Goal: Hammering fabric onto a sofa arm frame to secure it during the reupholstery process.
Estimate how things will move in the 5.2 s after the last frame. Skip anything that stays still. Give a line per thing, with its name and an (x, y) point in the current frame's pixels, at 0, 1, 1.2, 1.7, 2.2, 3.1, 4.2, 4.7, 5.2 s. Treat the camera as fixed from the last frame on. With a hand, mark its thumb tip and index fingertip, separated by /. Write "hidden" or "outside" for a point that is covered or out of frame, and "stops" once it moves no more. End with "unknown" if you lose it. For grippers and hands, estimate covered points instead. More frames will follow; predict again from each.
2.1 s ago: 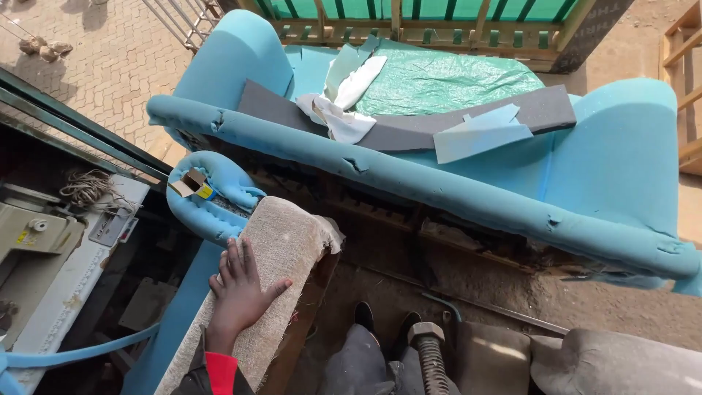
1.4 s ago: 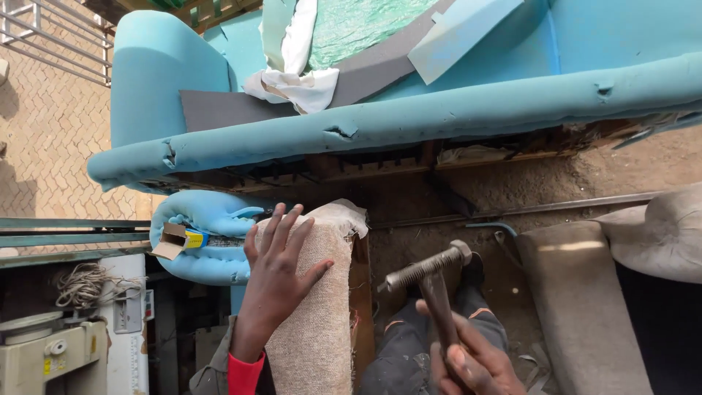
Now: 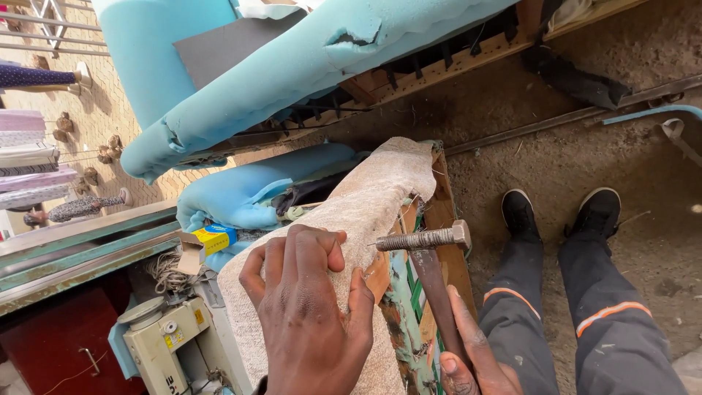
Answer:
hammer with a threaded bolt head: (432, 280) (465, 269) (453, 288) (452, 283) (454, 287) (452, 267) (474, 270) (565, 242) (415, 286)
left hand: (350, 288)/(338, 272) (350, 287)/(338, 269) (375, 267)/(344, 264) (363, 285)/(348, 245) (355, 281)/(341, 261) (355, 286)/(340, 275) (356, 285)/(342, 269) (355, 285)/(341, 266) (350, 286)/(339, 271)
right hand: (446, 354)/(457, 298) (466, 348)/(476, 285) (467, 358)/(477, 304) (467, 351)/(478, 297) (477, 350)/(472, 306) (475, 337)/(457, 285) (478, 356)/(484, 289) (568, 315)/(527, 337) (453, 361)/(443, 318)

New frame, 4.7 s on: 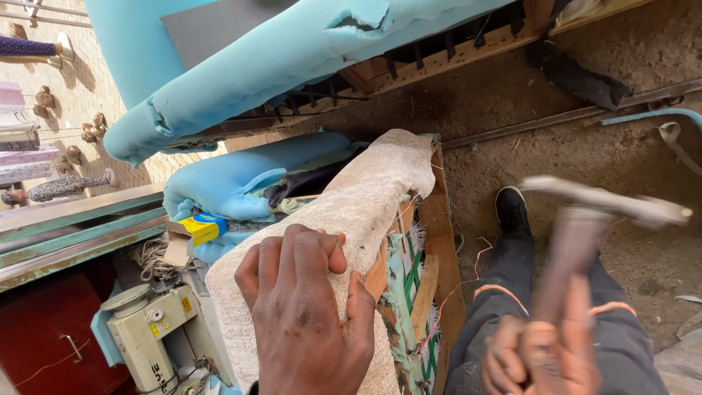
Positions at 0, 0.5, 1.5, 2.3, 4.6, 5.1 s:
hammer with a threaded bolt head: (570, 250) (412, 288) (687, 293) (670, 321) hidden hidden
left hand: (353, 290)/(340, 271) (348, 291)/(337, 276) (345, 293)/(324, 276) (347, 289)/(318, 272) outside/(448, 391) outside
right hand: (569, 325)/(526, 346) (449, 367)/(439, 322) (674, 312)/(681, 295) (659, 348)/(671, 318) unknown

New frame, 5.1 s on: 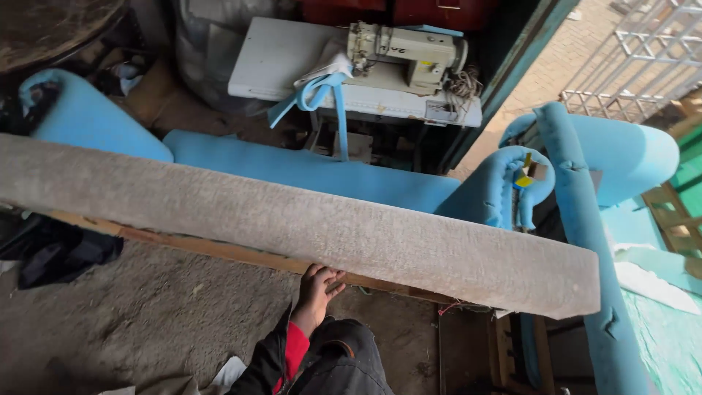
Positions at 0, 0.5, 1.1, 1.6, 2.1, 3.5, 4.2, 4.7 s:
hammer with a threaded bolt head: hidden (441, 331) (397, 321) (416, 332) (435, 342) (377, 327) (318, 334) (299, 319)
left hand: (333, 271)/(330, 273) (292, 265)/(293, 264) (290, 255)/(292, 255) (288, 262)/(283, 260) (305, 270)/(302, 270) (332, 264)/(335, 261) (269, 305)/(275, 309) (324, 264)/(372, 263)

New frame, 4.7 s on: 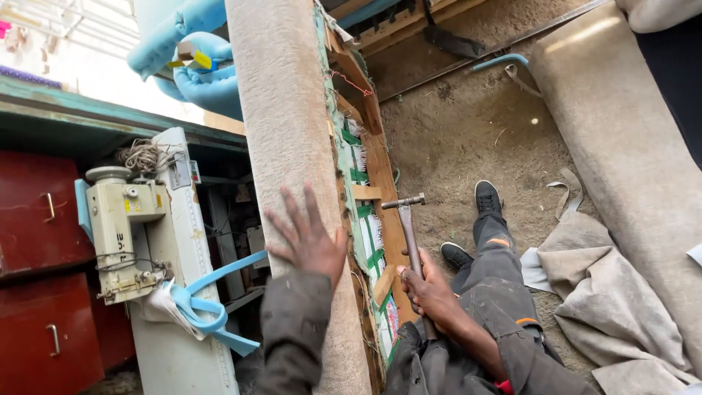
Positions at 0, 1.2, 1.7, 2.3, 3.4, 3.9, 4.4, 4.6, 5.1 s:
hammer with a threaded bolt head: (410, 238) (409, 295) (411, 273) (413, 251) (380, 274) (377, 274) (372, 276) stops
left hand: (337, 235)/(308, 184) (343, 266)/(342, 236) (348, 271)/(339, 232) (341, 269)/(342, 238) (342, 266)/(345, 239) (344, 267)/(346, 238) (342, 269)/(345, 240) (339, 270)/(343, 240) (340, 264)/(342, 238)
right hand: (400, 269)/(402, 254) (441, 352)/(400, 329) unknown

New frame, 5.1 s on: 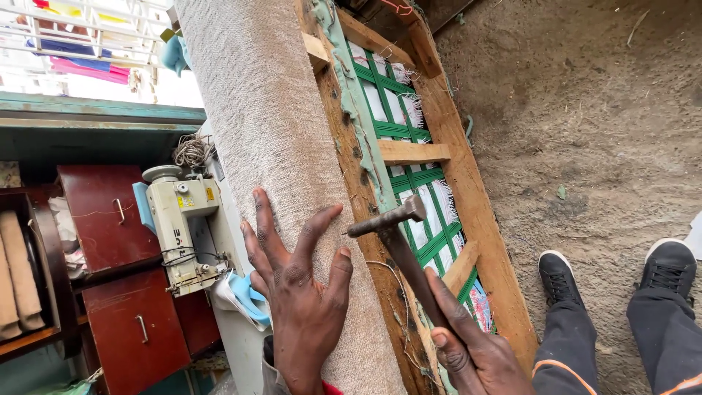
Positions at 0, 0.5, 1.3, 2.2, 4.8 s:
hammer with a threaded bolt head: (407, 263) (409, 265) (402, 269) (430, 266) (468, 280)
left hand: (344, 253)/(343, 210) (340, 248)/(341, 207) (352, 278)/(341, 205) (353, 284)/(343, 203) (342, 253)/(277, 188)
right hand: (438, 334)/(436, 273) (447, 335)/(439, 273) (434, 337)/(431, 275) (464, 348)/(463, 284) (501, 366)/(483, 288)

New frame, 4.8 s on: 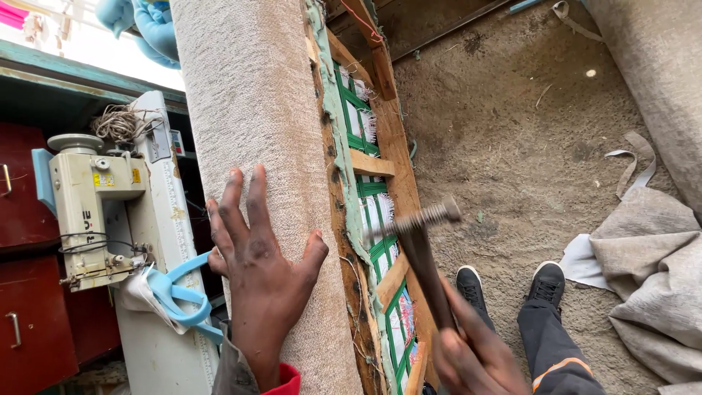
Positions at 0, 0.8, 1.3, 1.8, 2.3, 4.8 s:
hammer with a threaded bolt head: (423, 269) (379, 227) (365, 225) (352, 228) (385, 231) (393, 242)
left hand: (317, 237)/(261, 167) (309, 217)/(276, 153) (310, 217)/(276, 154) (310, 215)/(274, 154) (309, 216)/(274, 156) (311, 247)/(274, 162)
right hand: (446, 338)/(433, 277) (387, 290)/(397, 238) (375, 285)/(380, 235) (363, 287)/(372, 240) (385, 295)/(402, 247) (402, 301)/(409, 249)

